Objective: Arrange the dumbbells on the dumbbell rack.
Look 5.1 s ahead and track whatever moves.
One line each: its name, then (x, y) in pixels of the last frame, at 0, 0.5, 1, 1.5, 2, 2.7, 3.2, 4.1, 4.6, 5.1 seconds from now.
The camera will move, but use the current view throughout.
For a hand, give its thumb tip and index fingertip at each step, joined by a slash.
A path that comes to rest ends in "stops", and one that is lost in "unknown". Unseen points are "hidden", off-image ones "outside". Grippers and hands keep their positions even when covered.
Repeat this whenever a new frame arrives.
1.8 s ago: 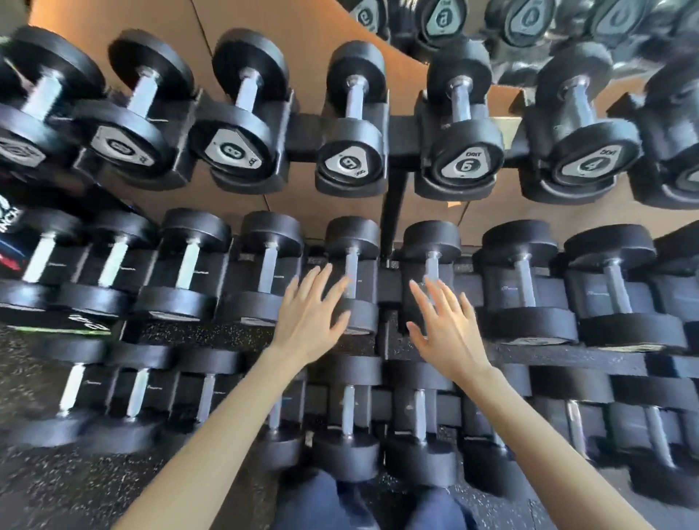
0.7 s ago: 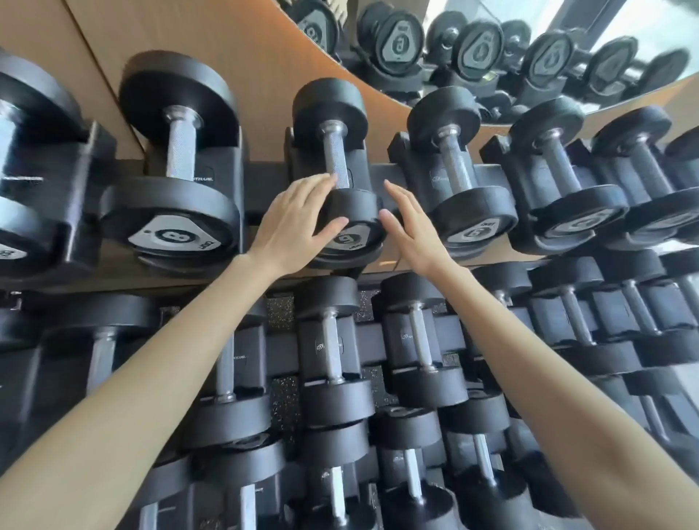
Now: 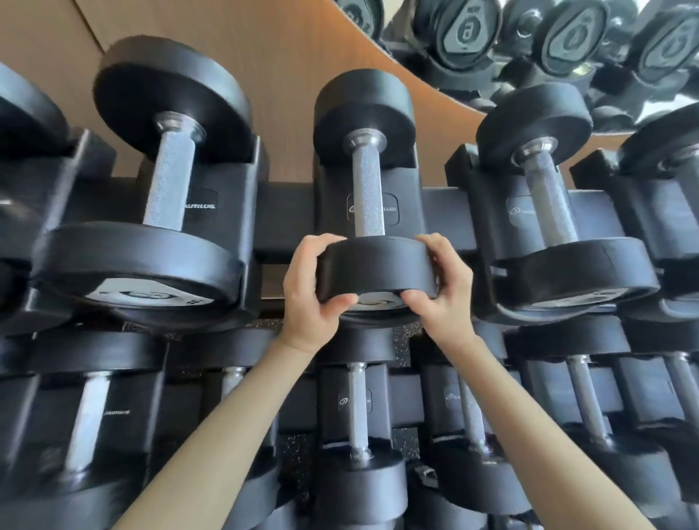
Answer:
left hand: (349, 274)/(340, 233) (350, 282)/(341, 246) (372, 270)/(360, 227) (318, 274)/(317, 244) (410, 268)/(387, 226) (347, 272)/(346, 232) (324, 352)/(309, 285) outside outside outside
right hand: (396, 273)/(404, 241) (411, 286)/(411, 238) (395, 278)/(409, 243) (332, 284)/(362, 239) (431, 288)/(423, 243) (382, 286)/(396, 233) (392, 317)/(430, 244) outside outside (12, 439)/(104, 325)

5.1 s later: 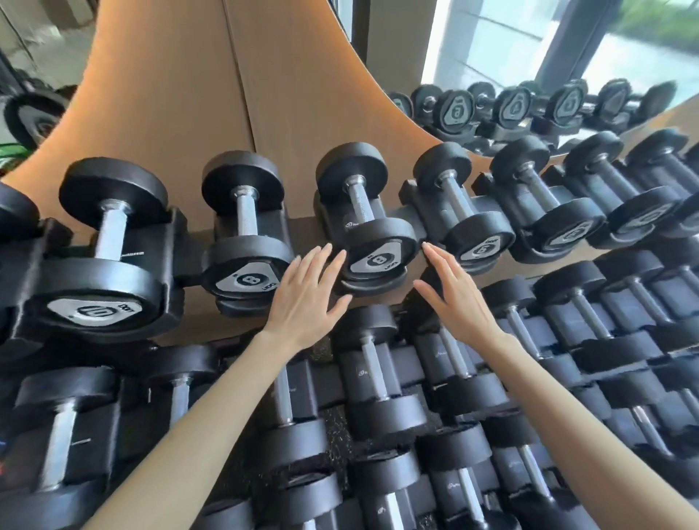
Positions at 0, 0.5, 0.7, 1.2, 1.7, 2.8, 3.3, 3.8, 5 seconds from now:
left hand: (346, 292)/(337, 256) (395, 235)/(380, 214) (393, 231)/(377, 212) (348, 239)/(339, 229) (356, 248)/(350, 230) (333, 261)/(331, 238) (347, 249)/(340, 229) (371, 232)/(359, 217) (177, 428)/(179, 365)
right hand: (415, 279)/(424, 242) (407, 238)/(402, 220) (403, 232)/(401, 221) (372, 236)/(378, 219) (377, 235)/(377, 218) (338, 241)/(351, 224) (388, 216)/(372, 218) (383, 232)/(384, 221) (285, 414)/(304, 359)

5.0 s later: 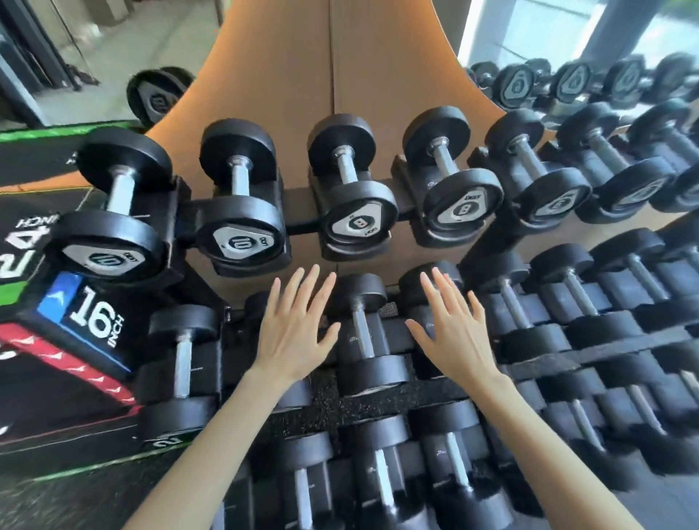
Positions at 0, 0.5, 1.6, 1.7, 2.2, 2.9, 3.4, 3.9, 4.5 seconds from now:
left hand: (335, 322)/(327, 279) (325, 292)/(325, 252) (362, 192)/(355, 176) (355, 193)/(348, 176) (319, 221)/(316, 199) (357, 193)/(347, 181) (318, 201)/(318, 194) (361, 194)/(351, 186) (346, 189)/(334, 191)
right hand: (412, 321)/(427, 277) (397, 292)/(412, 250) (379, 205)/(377, 193) (371, 194)/(375, 191) (332, 197)/(349, 188) (366, 193)/(367, 187) (329, 198)/(337, 188) (380, 203)/(373, 188) (360, 193)/(363, 182)

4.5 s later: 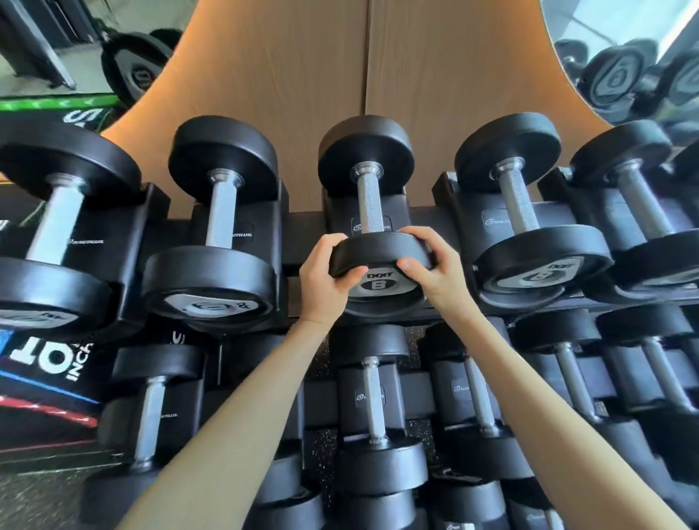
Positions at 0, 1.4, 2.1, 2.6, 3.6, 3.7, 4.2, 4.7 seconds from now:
black 10 kg dumbbell: (221, 219) (221, 219) (221, 219) (214, 216) (187, 219) (181, 213) (171, 215) (167, 220)
left hand: (369, 248)/(352, 240) outside/(44, 460) (191, 291)/(183, 231) (213, 290)/(207, 245) (170, 285)/(171, 249) (187, 284)/(197, 243) (172, 276)/(175, 241) (164, 283)/(156, 249)
right hand: (391, 256)/(397, 233) outside/(178, 498) (245, 325)/(276, 273) (241, 281)/(262, 266) (189, 282)/(208, 243) (211, 277)/(218, 245) (201, 272)/(207, 243) (159, 274)/(172, 239)

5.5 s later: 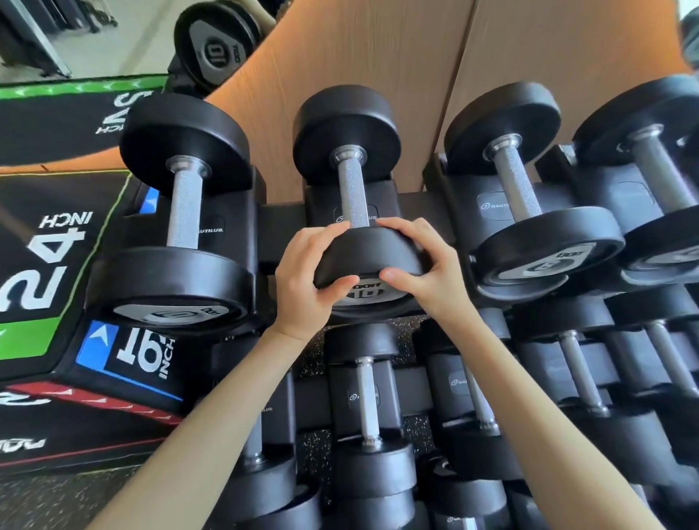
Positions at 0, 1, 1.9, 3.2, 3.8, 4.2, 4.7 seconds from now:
left hand: (354, 261)/(341, 220) (336, 281)/(325, 232) outside (160, 295)/(177, 238) (115, 284)/(133, 244) (87, 277)/(124, 248) (169, 290)/(163, 243)
right hand: (372, 268)/(375, 223) (391, 271)/(407, 222) outside (205, 299)/(232, 256) (128, 282)/(173, 244) (107, 290)/(145, 242) (176, 291)/(207, 254)

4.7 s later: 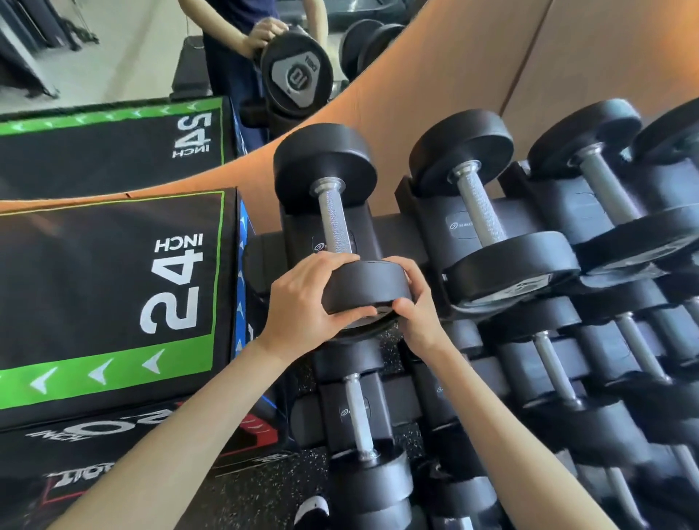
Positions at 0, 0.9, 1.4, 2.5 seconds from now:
left hand: (378, 299)/(350, 258) (313, 303)/(298, 275) (356, 289)/(339, 261) (343, 297)/(327, 263)
right hand: (377, 299)/(378, 265) (317, 304)/(327, 262) (367, 310)/(375, 267) (359, 292)/(362, 258)

